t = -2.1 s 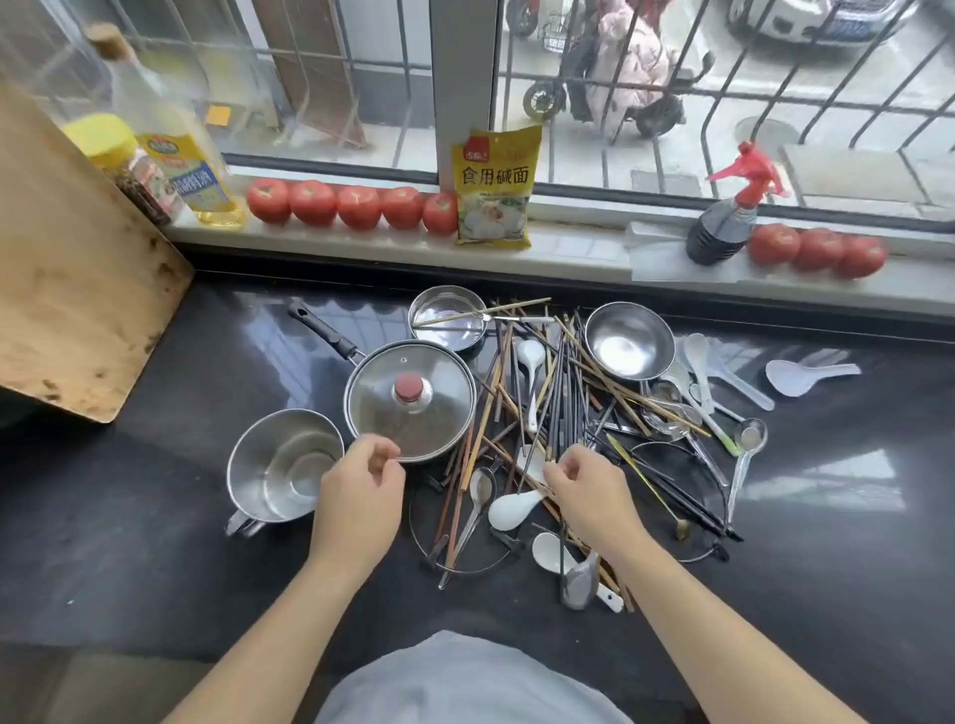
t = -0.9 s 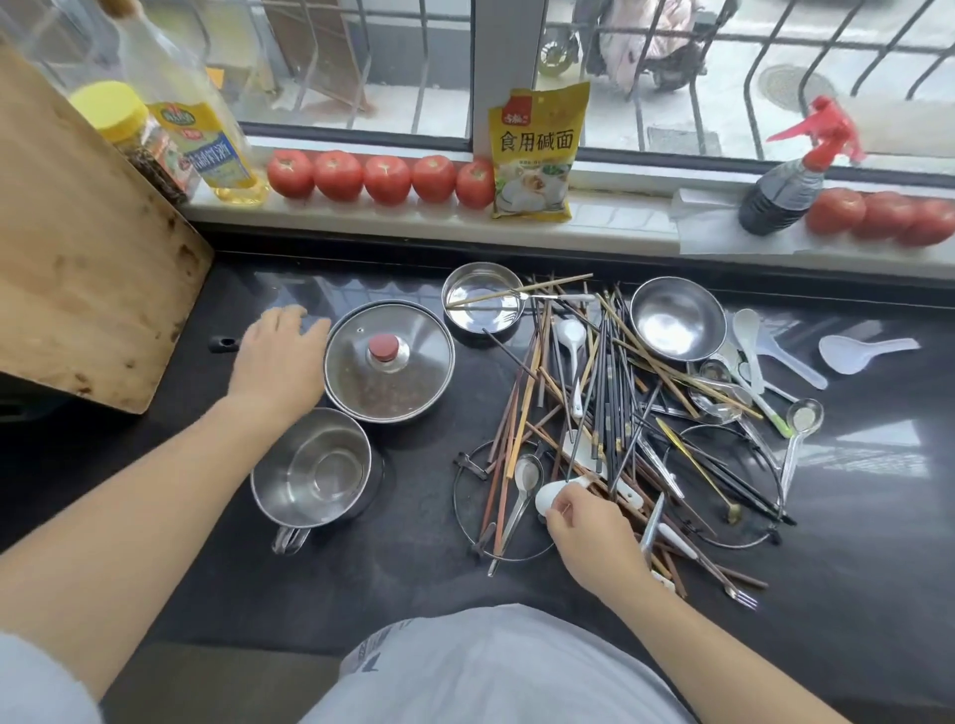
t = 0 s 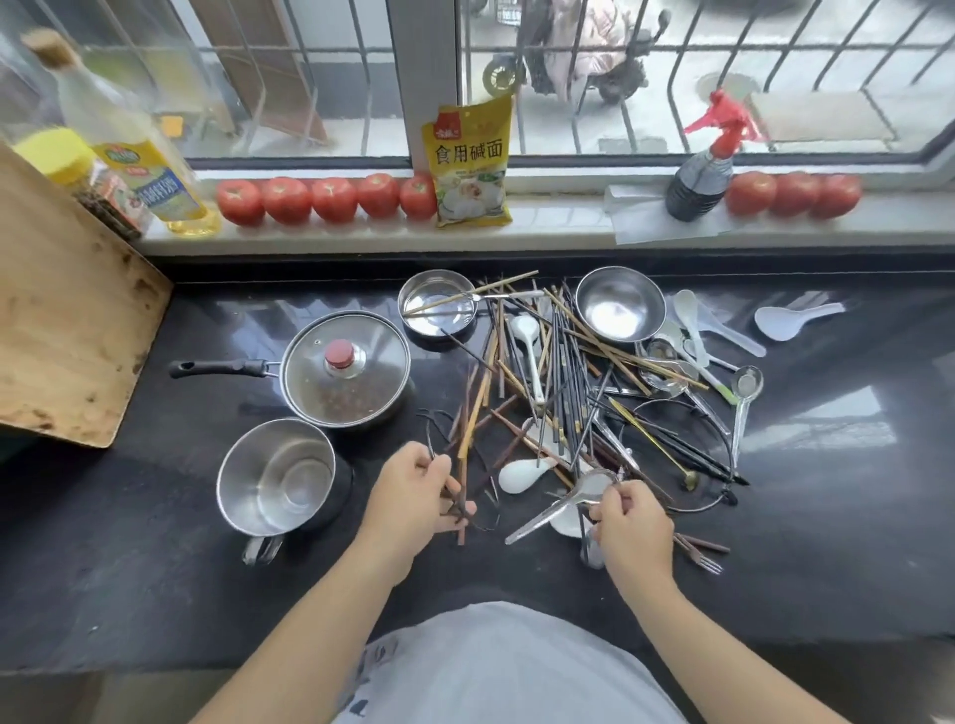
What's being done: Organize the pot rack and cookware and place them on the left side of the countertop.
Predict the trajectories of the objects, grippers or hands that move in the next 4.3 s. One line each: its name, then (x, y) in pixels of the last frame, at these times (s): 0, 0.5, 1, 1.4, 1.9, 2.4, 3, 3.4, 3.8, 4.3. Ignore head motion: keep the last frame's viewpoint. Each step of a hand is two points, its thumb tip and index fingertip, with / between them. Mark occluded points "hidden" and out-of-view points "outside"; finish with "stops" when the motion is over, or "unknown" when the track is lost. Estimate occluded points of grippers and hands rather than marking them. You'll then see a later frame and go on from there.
black ring pot rack: (475, 470) (431, 450) (430, 351) (474, 426) (481, 433) (476, 422) (464, 400) (445, 431) (430, 462) (434, 449)
black ring pot rack: (676, 454) (676, 454) (676, 454) (671, 455) (710, 414) (767, 360) (756, 281) (518, 427) (444, 472) (445, 459)
left hand: (438, 461)/(436, 475) (366, 424)/(375, 436) (363, 372)/(376, 386) (417, 437)/(429, 450) (426, 446)/(438, 456) (418, 436)/(431, 449) (406, 421)/(421, 433) (368, 452)/(388, 460) (348, 483)/(374, 489) (330, 447)/(370, 454)
right hand: (614, 495)/(602, 507) (558, 513)/(547, 511) (564, 472)/(552, 470) (693, 503)/(691, 509) (769, 438)/(760, 427) (829, 367)/(844, 336) (816, 300)/(830, 272) (590, 400)/(589, 413) (515, 420)/(515, 440) (493, 445)/(496, 444)

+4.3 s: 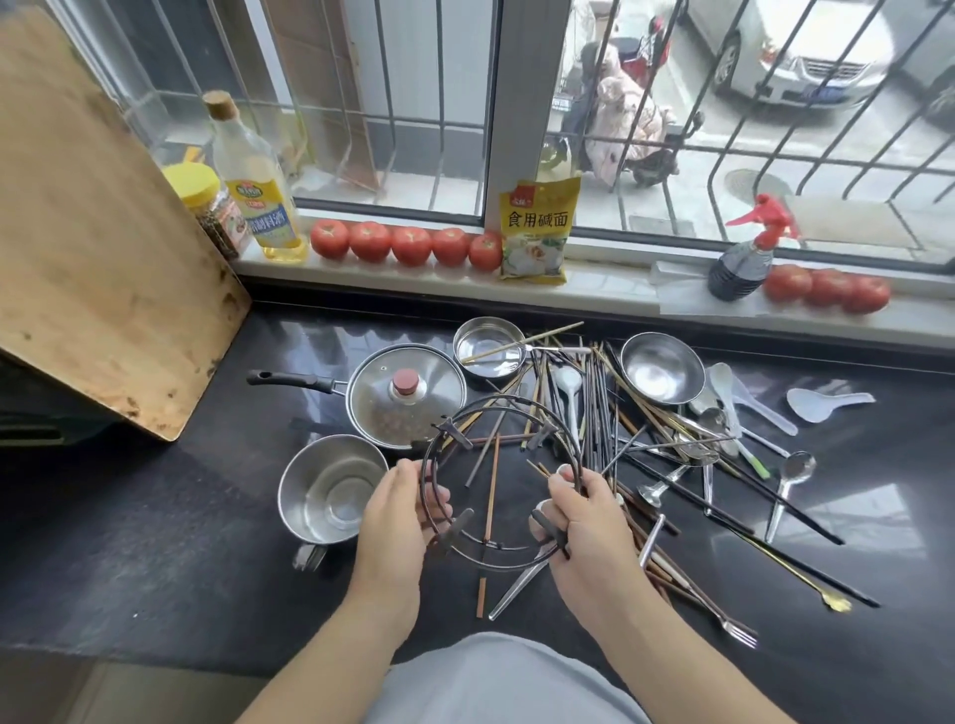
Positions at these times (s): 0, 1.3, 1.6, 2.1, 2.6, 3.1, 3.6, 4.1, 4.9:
black ring pot rack: (498, 478) (492, 505) (491, 510) (492, 512) (484, 493) (474, 446) (327, 377) (272, 296) (279, 349)
black ring pot rack: (501, 490) (497, 510) (495, 515) (494, 514) (484, 495) (474, 448) (325, 377) (272, 297) (279, 350)
left hand: (407, 463)/(441, 474) (409, 441)/(438, 465) (407, 443)/(435, 465) (405, 444)/(434, 458) (389, 448)/(419, 457) (444, 492)/(435, 479) (293, 407)/(295, 413) (238, 307)/(241, 309) (254, 363)/(249, 364)
right hand: (549, 482)/(554, 481) (558, 448)/(542, 411) (556, 454)/(544, 420) (553, 457)/(544, 437) (559, 458)/(529, 473) (530, 455)/(520, 445) (373, 374)/(367, 376) (411, 338)/(402, 333) (432, 353)/(414, 351)

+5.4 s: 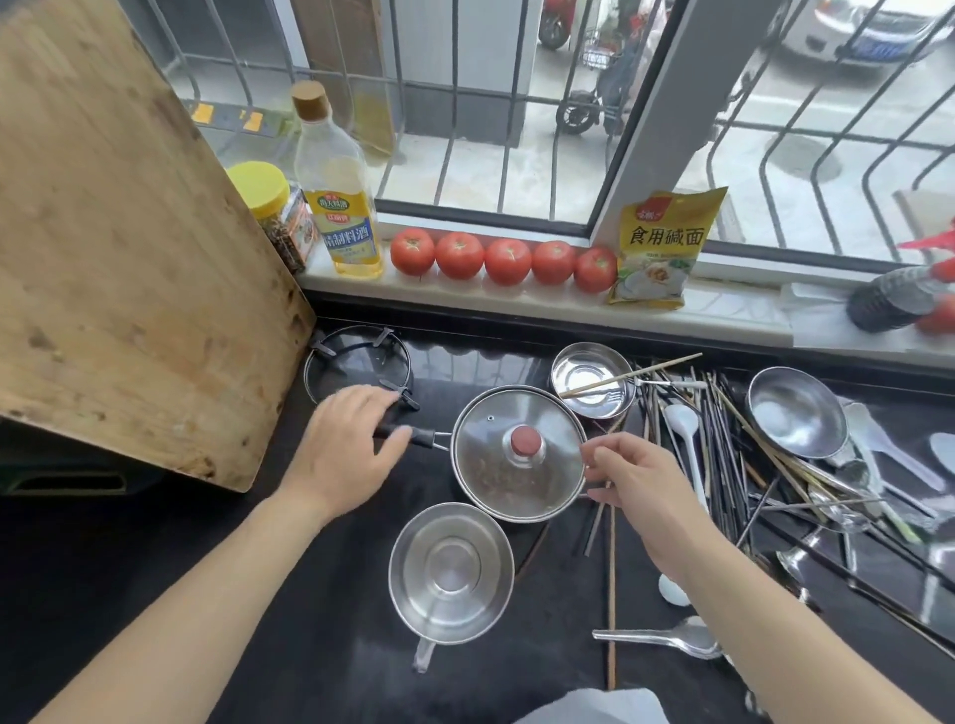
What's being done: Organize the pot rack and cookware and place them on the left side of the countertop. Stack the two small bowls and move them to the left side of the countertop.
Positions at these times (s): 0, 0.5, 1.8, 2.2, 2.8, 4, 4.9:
saucepan with glass lid: (518, 452) (510, 418) (331, 335) stops
small shallow steel bowl: (592, 379) (592, 379) (592, 379) (592, 379) (596, 375) (473, 524) (428, 609)
round steel bowl: (797, 412) (797, 412) (797, 412) (797, 412) (797, 412) (669, 457) (494, 624)
left hand: (398, 427)/(394, 401) (413, 456)/(391, 456) (404, 445)/(391, 406) (615, 551)/(619, 542) (578, 404)/(586, 409) (480, 604)/(489, 603) (489, 657)/(420, 557)
right hand: (601, 456)/(578, 454) (620, 490)/(600, 489) (597, 505)/(578, 509) (694, 570)/(678, 571) (786, 511)/(768, 508) (694, 518)/(681, 519) (562, 690)/(548, 698)

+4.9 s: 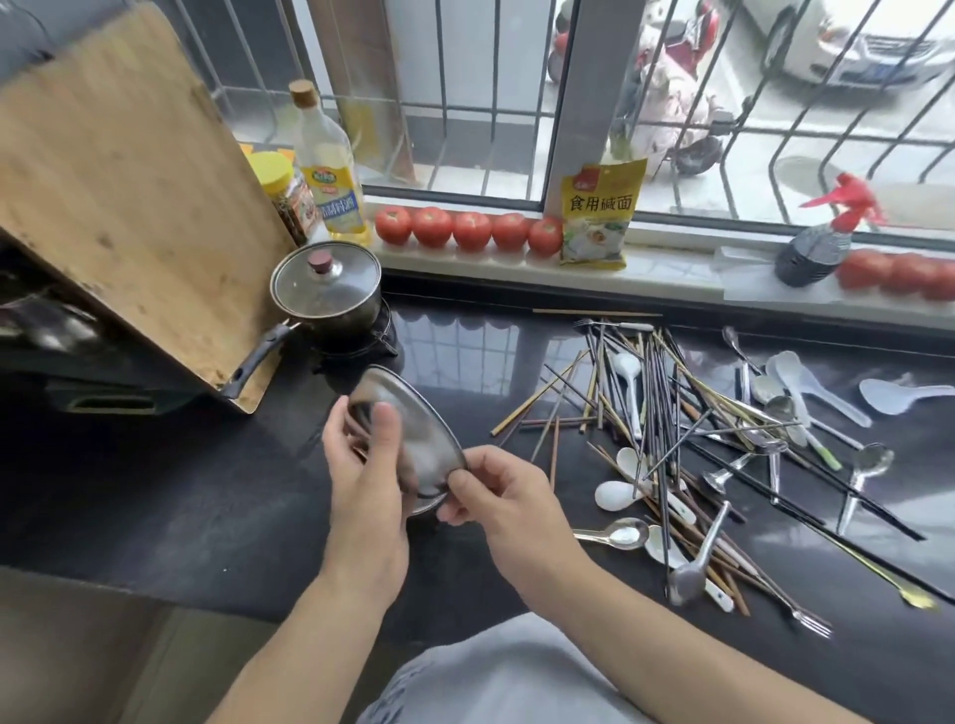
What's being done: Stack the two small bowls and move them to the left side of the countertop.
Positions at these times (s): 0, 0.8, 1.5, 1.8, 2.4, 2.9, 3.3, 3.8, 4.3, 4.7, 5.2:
round steel bowl: (407, 436) (418, 452) (431, 292) stops
large steel mug: (418, 505) (418, 483) (429, 325) (422, 320) (427, 330) stops
pile of chopsticks and spoons: (679, 440) (679, 440) (679, 440) (679, 440) (682, 441) (707, 435) (720, 425) (720, 430) (710, 428) (718, 437) (733, 447)
steel soup spoon: (609, 534) (609, 534) (609, 534) (609, 534) (609, 534) (609, 534) (815, 505) (839, 512) (839, 512) (826, 516) (810, 521)
reddish brown wooden chopstick: (554, 463) (554, 463) (554, 463) (554, 463) (554, 463) (554, 463) (554, 463) (720, 552) (743, 513) stops
pale bamboo chopstick: (597, 312) (597, 312) (597, 312) (597, 312) (597, 312) (597, 312) (597, 312) (597, 312) (597, 312) (609, 323) (644, 344)
left hand: (378, 404)/(356, 387) (441, 469)/(410, 430) (457, 325)/(453, 271) (462, 327)/(447, 265) (543, 440)/(511, 416) (630, 456)/(600, 430) (689, 463)/(693, 431) (716, 516)/(693, 518) (635, 404)/(635, 411) (599, 337)/(582, 319) (686, 364)/(654, 349)
right hand: (454, 480)/(439, 478) (529, 509)/(512, 502) (566, 509)/(546, 494) (592, 498)/(576, 485) (632, 590)/(657, 548) (727, 569)/(718, 517) (800, 545)/(782, 490) (843, 561)/(819, 513) (830, 506)/(818, 471) (779, 551)/(753, 481) (778, 550)/(767, 491)

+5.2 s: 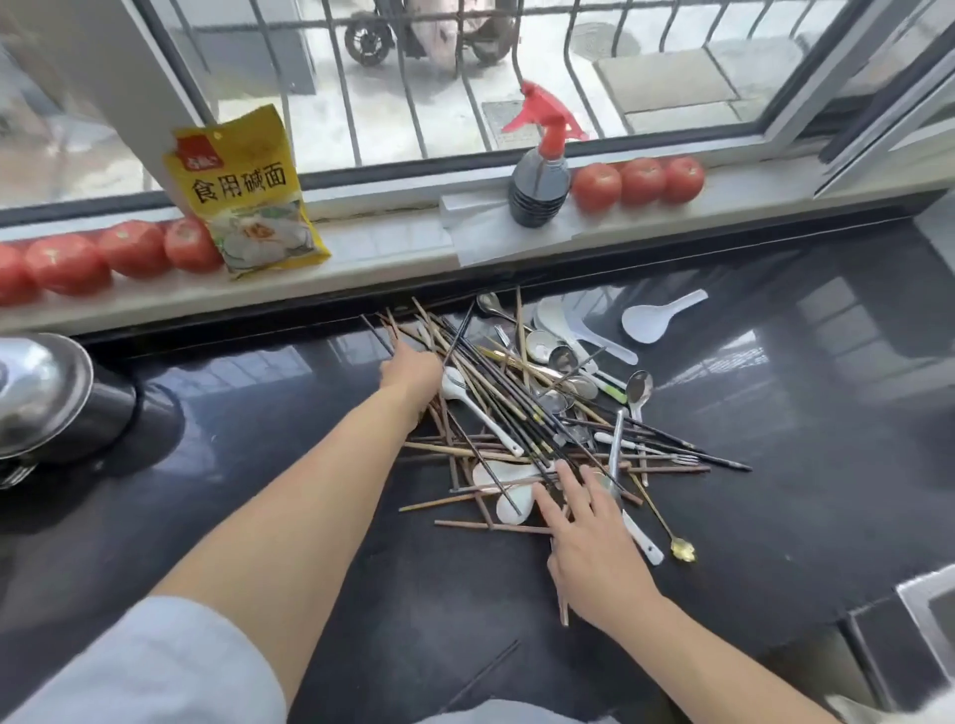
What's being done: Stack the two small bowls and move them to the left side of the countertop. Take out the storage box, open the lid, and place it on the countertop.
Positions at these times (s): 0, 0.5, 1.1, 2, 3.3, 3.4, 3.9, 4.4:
translucent plastic storage box: hidden hidden hidden outside outside outside outside (576, 425)
mint green box lid: hidden hidden hidden outside outside outside outside (564, 373)
steel soup spoon: (557, 541) (548, 543) (545, 518) stops
dark brown chopstick: (480, 676) (480, 676) outside (527, 540) stops
pale bamboo chopstick: (392, 340) (361, 411) (361, 411) (341, 412) hidden hidden hidden hidden
left hand: (428, 366)/(401, 346) (310, 536)/(308, 509) (370, 656)/(369, 662) (405, 517)/(414, 513) outside (949, 251)/(948, 264) (930, 328)/(935, 335) (578, 419)/(542, 434)
right hand: (560, 550)/(542, 484) (555, 591)/(534, 579) outside/(479, 681) (611, 546)/(618, 558) outside outside outside (689, 497)/(640, 485)

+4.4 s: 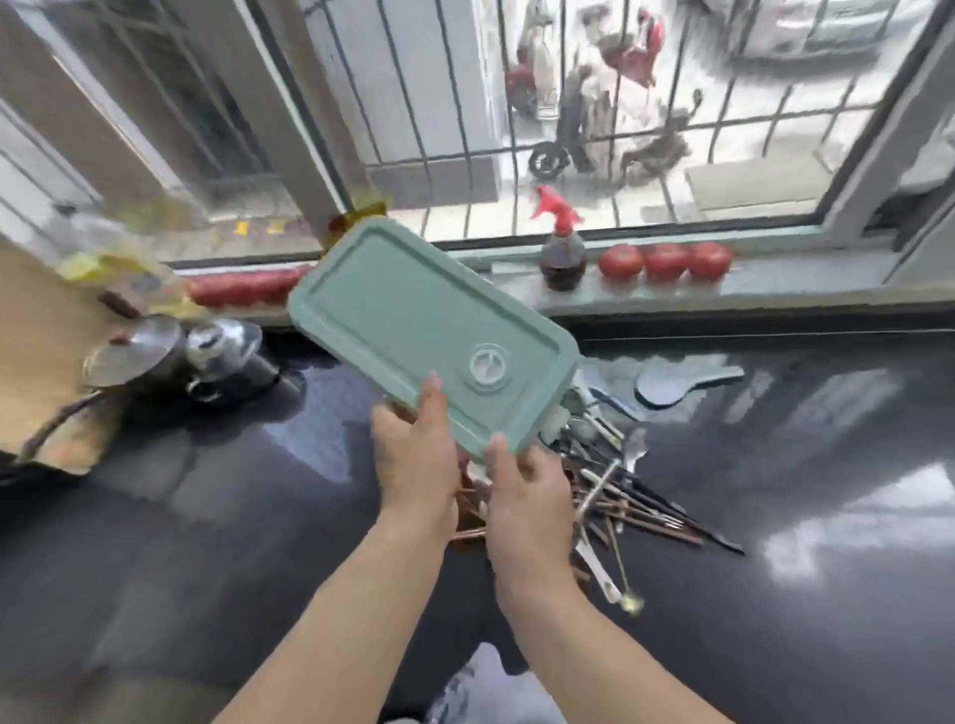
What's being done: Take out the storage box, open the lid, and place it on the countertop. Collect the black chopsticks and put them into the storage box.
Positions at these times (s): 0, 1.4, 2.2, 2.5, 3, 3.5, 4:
translucent plastic storage box: (440, 373) (149, 523) (164, 499) stops
mint green box lid: (433, 336) (159, 500) (335, 484) (315, 509) stops
left hand: (434, 364)/(426, 380) (74, 512)/(85, 504) (132, 462)/(142, 446) (180, 560)/(202, 543) (340, 483)/(358, 482) (352, 491)/(369, 488) (400, 475)/(408, 464)
right hand: (493, 432)/(480, 428) (135, 516)/(153, 525) (257, 506)/(279, 518) (366, 558)/(367, 556) (402, 567)/(404, 580) (388, 557)/(403, 561) (536, 471)/(528, 469)

